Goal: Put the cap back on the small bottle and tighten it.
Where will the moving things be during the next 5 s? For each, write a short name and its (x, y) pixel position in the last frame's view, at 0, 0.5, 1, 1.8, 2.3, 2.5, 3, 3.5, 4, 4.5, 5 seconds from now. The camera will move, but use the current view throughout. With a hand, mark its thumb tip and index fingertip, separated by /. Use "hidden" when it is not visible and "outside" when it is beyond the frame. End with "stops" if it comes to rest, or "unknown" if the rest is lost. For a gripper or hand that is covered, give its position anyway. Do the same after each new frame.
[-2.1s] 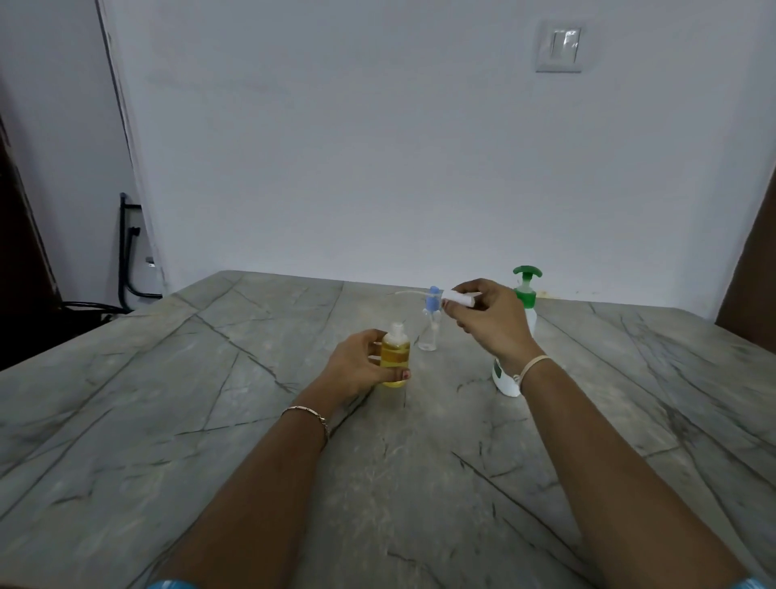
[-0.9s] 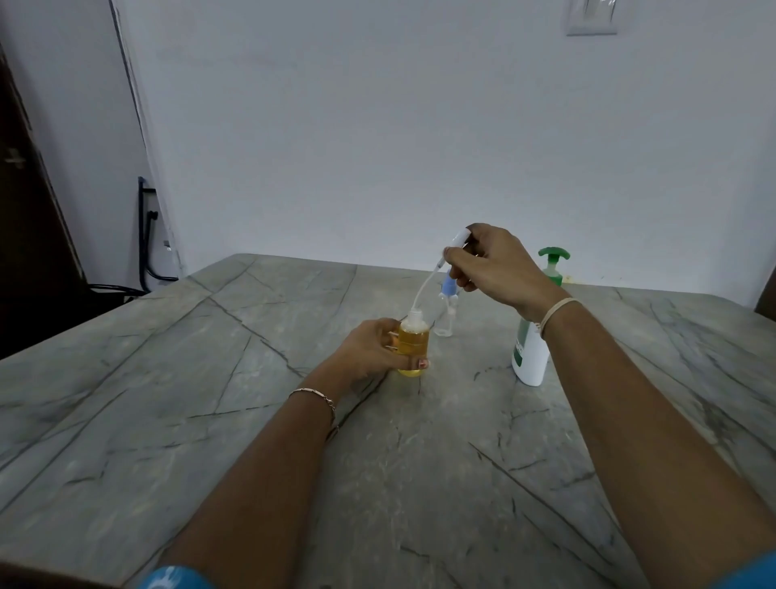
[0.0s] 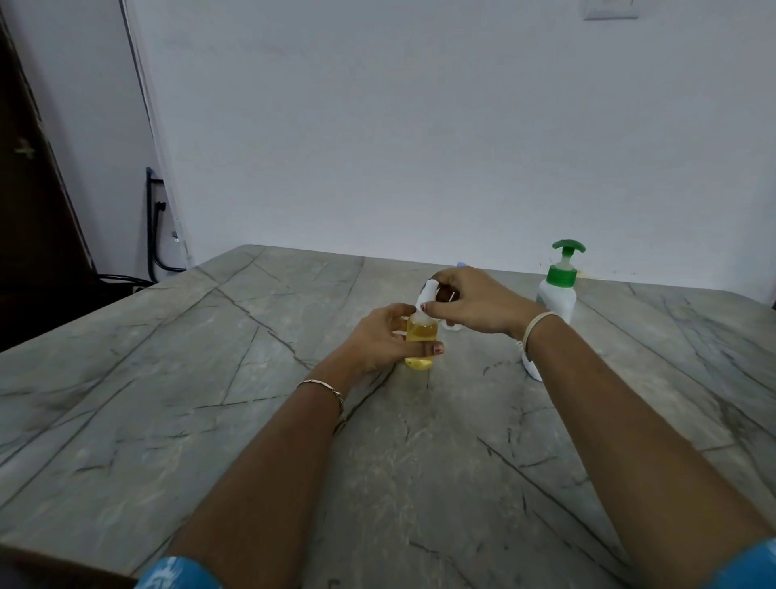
right hand: (424, 302)/(423, 301) (422, 303)/(421, 299) (415, 303)/(429, 299) (409, 300)/(424, 294) (405, 283)/(401, 288) (439, 270)/(423, 292) (420, 308)/(428, 289) (408, 309)/(427, 293) (425, 309)/(426, 294) (419, 308)/(428, 295) (424, 309)/(419, 294)

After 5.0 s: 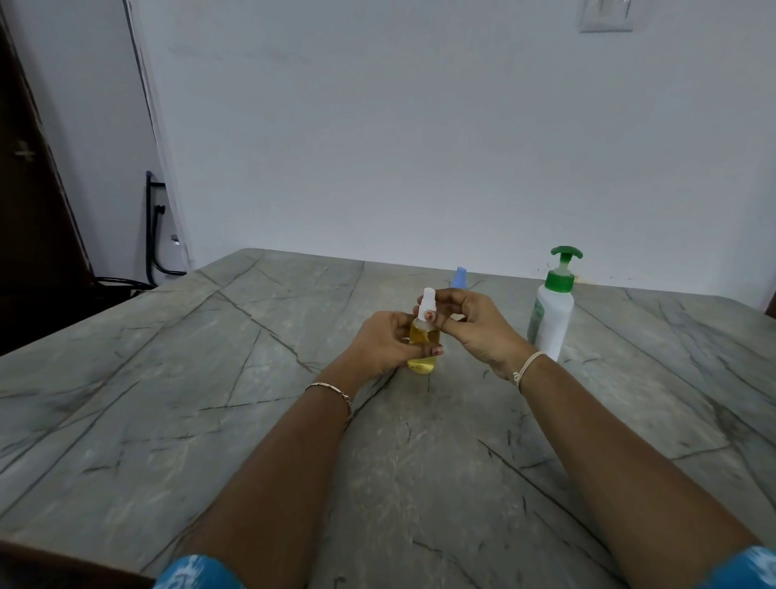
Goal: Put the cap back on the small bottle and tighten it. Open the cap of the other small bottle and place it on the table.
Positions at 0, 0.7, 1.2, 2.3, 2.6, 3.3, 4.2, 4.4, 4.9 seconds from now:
small bottle of yellow liquid: (423, 345) (426, 344) (416, 334) (370, 315) stops
white spray cap with tube: (427, 304) (428, 302) (419, 296) (370, 279) stops
small clear bottle: (453, 321) (453, 321) (453, 321) (453, 321) (452, 306) (464, 323) (469, 385) stops
blue spray cap with tube: (458, 279) (458, 279) (458, 279) (458, 279) (457, 277) (463, 285) (467, 331) stops
left hand: (442, 354)/(432, 334) (445, 345)/(430, 323) (436, 337)/(413, 311) (384, 319)/(362, 303) (384, 324)/(362, 309) (355, 332)/(350, 308) (461, 352)/(439, 330) (459, 352)/(442, 331) (458, 354)/(447, 335)
right hand: (425, 313)/(420, 298) (420, 307)/(426, 295) (436, 308)/(435, 292) (448, 326)/(481, 305) (441, 318)/(463, 302) (441, 333)/(453, 318) (429, 370)/(442, 351) (437, 385)/(440, 356) (419, 320)/(438, 314)

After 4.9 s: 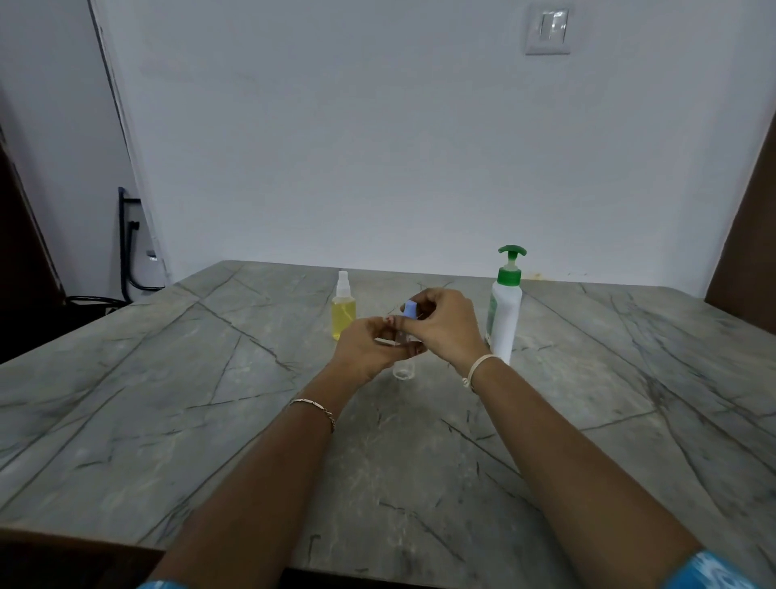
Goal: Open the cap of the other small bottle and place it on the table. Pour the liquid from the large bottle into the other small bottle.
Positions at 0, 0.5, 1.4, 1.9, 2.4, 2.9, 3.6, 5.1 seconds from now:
blue spray cap with tube: (410, 313) (407, 314) (412, 314) (415, 301) (465, 281) (465, 311) (451, 364) (455, 362)
right hand: (386, 317)/(403, 311) (394, 325)/(398, 311) (405, 326)/(412, 311) (404, 312)/(405, 299) (447, 287)/(457, 278) (457, 317)/(457, 305) (442, 350)/(454, 334) (472, 296)/(504, 263)

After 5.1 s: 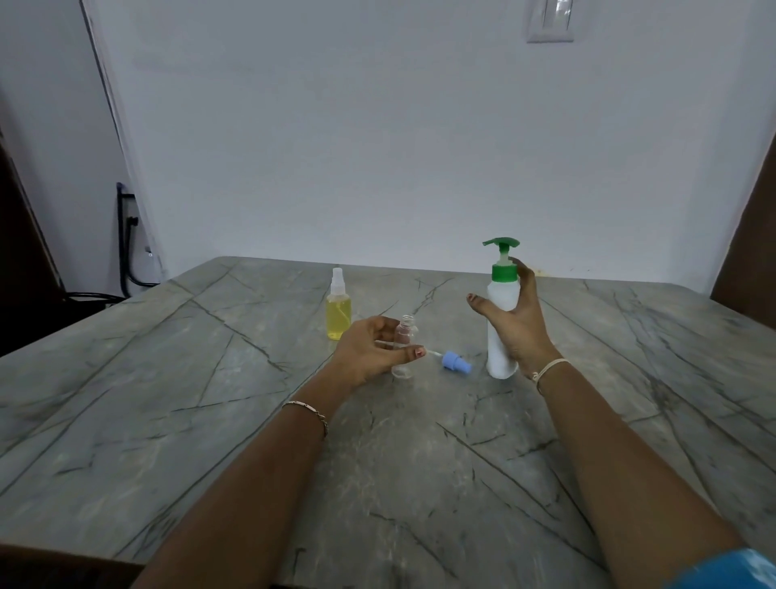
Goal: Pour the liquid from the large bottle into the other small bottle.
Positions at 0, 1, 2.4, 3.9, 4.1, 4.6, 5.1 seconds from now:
large white bottle with green pump: (503, 317) (469, 338) (449, 348) (453, 359) stops
left hand: (423, 350)/(406, 328) (421, 339)/(410, 322) stops
right hand: (470, 294)/(504, 260) (447, 349)/(418, 272) (439, 360)/(417, 297) (433, 365)/(415, 295) (434, 365)/(414, 295) (436, 365)/(410, 284) (431, 363)/(414, 302)

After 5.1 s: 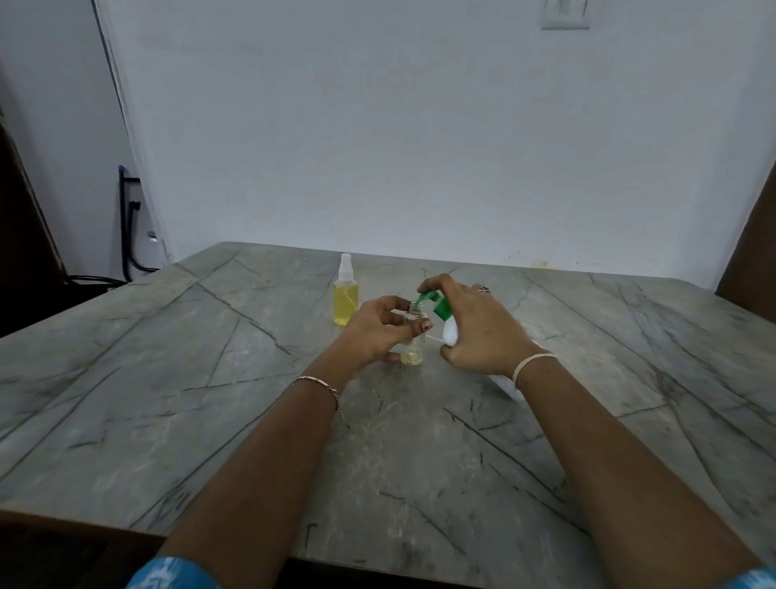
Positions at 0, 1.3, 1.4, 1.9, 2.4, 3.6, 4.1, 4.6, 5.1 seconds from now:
left hand: (431, 321)/(420, 309) (430, 320)/(418, 311) (431, 321)/(419, 312) (431, 322)/(419, 311) (432, 331)/(420, 312) (433, 336)/(422, 310) stops

